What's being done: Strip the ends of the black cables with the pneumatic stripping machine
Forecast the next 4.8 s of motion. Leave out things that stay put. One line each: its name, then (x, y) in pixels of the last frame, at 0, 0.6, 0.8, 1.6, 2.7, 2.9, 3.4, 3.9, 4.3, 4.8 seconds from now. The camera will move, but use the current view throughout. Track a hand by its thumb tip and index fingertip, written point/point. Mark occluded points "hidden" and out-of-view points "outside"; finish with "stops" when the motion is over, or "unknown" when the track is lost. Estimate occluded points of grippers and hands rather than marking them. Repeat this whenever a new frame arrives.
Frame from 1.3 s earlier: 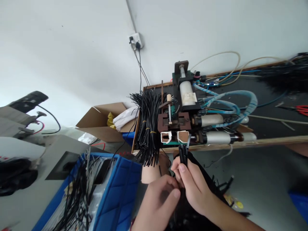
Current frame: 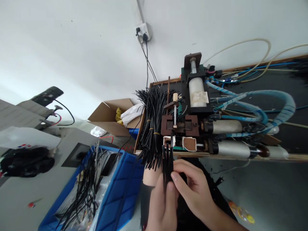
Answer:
bunch of black cables: (167, 168) (164, 167) (155, 167) (142, 185) (145, 182) (146, 182) (147, 194) (171, 188) (174, 182) (156, 170)
single black cable: hidden (173, 158) (177, 158) (174, 157) (174, 158) (175, 159) (189, 174) hidden hidden hidden
left hand: (170, 185)/(162, 169) (172, 179)/(170, 171) (162, 177)/(166, 174) (157, 186)/(169, 192) (158, 187)/(169, 194) (157, 189)/(170, 197) (156, 205)/(169, 215) (178, 202)/(189, 213) (182, 192)/(187, 195) (167, 179)/(174, 180)
right hand: (172, 172)/(169, 179) (172, 170)/(172, 180) (173, 169)/(170, 177) (174, 159)/(173, 165) (173, 157)/(172, 164) (174, 157)/(171, 165) (192, 184)/(188, 199) (188, 192)/(197, 202) (179, 186)/(183, 197) (174, 170)/(172, 177)

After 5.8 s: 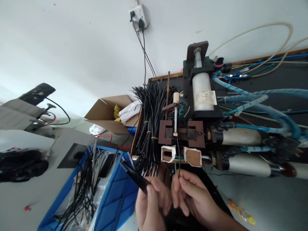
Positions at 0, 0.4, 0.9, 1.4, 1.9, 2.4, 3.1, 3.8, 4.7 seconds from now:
bunch of black cables: (140, 181) (139, 179) (136, 182) (134, 182) (136, 182) (141, 195) (154, 204) (145, 184) (176, 186)
single black cable: hidden hidden hidden hidden hidden hidden (174, 188) (178, 173) (179, 162)
left hand: (151, 185)/(161, 192) (150, 184)/(160, 190) (148, 190)/(159, 197) (148, 190)/(159, 196) (148, 189)/(163, 195) (155, 205)/(167, 215) (175, 215)/(170, 206) (157, 198)/(165, 204) (175, 196)/(171, 180)
right hand: (178, 177)/(174, 193) (176, 173)/(174, 189) (174, 172)/(173, 189) (173, 172)/(171, 188) (174, 172)/(174, 189) (196, 194)/outside (166, 230)/(173, 205) (175, 176)/(171, 196) (176, 170)/(171, 181)

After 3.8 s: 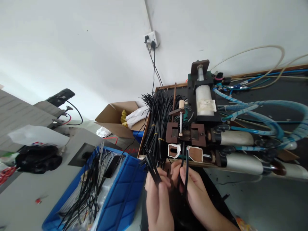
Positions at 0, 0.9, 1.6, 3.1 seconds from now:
bunch of black cables: (154, 172) (180, 176) (179, 174) (165, 181)
single black cable: (182, 166) (183, 158) hidden (185, 163)
left hand: (164, 183)/(171, 191) (179, 184)/(176, 171) (183, 182)/(189, 189) (171, 192)/(178, 196)
right hand: (179, 167)/(176, 186) (180, 163)/(176, 174) (187, 158)/(182, 174) (185, 169)/(178, 188)

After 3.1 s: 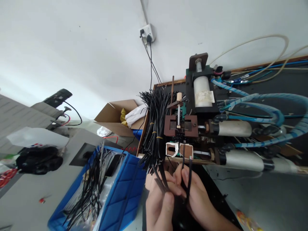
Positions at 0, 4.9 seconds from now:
bunch of black cables: (163, 181) (183, 205)
left hand: (169, 193)/(176, 196) (182, 228)/(186, 217)
right hand: (183, 168)/(177, 187) (174, 199)/(180, 203)

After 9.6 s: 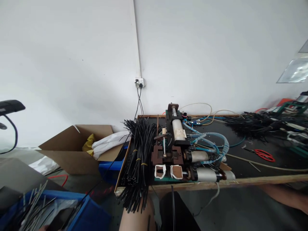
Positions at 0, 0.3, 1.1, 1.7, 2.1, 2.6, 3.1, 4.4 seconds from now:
bunch of black cables: hidden outside outside (181, 228) (182, 218) (181, 218) (180, 225) outside
single black cable: hidden hidden (173, 210) (171, 195) (169, 192) (169, 193) (168, 193) outside
single black cable: hidden hidden (160, 222) (159, 218) (163, 215) (160, 217) (158, 218) (154, 217)
right hand: (218, 204)/(215, 226) outside outside (174, 206)/(171, 230) (172, 202)/(170, 226) (172, 204)/(169, 230) (169, 201)/(165, 226) (184, 214)/outside

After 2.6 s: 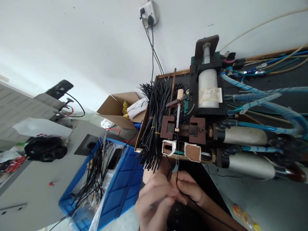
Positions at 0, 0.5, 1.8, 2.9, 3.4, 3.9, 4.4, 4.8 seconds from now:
bunch of black cables: (179, 215) (177, 216) outside (179, 220) (182, 217) (182, 218) (182, 218) (184, 224)
single black cable: (178, 167) (176, 167) outside hidden (235, 225) (233, 220) (234, 223) outside
single black cable: (154, 202) (152, 200) (155, 189) (178, 176) (181, 170) (179, 168) (178, 169) (181, 173)
left hand: (173, 200)/(180, 195) (166, 195)/(172, 193) (162, 204)/(169, 208) outside/(169, 218) outside/(172, 215) (187, 229)/(172, 219) outside/(169, 218) outside/(169, 225)
right hand: (177, 182)/(173, 197) (174, 178)/(170, 194) (191, 195)/outside (181, 192)/(186, 219) (184, 177)/(191, 201) (183, 176)/(190, 200) (183, 176)/(188, 199) (186, 185)/(192, 210)

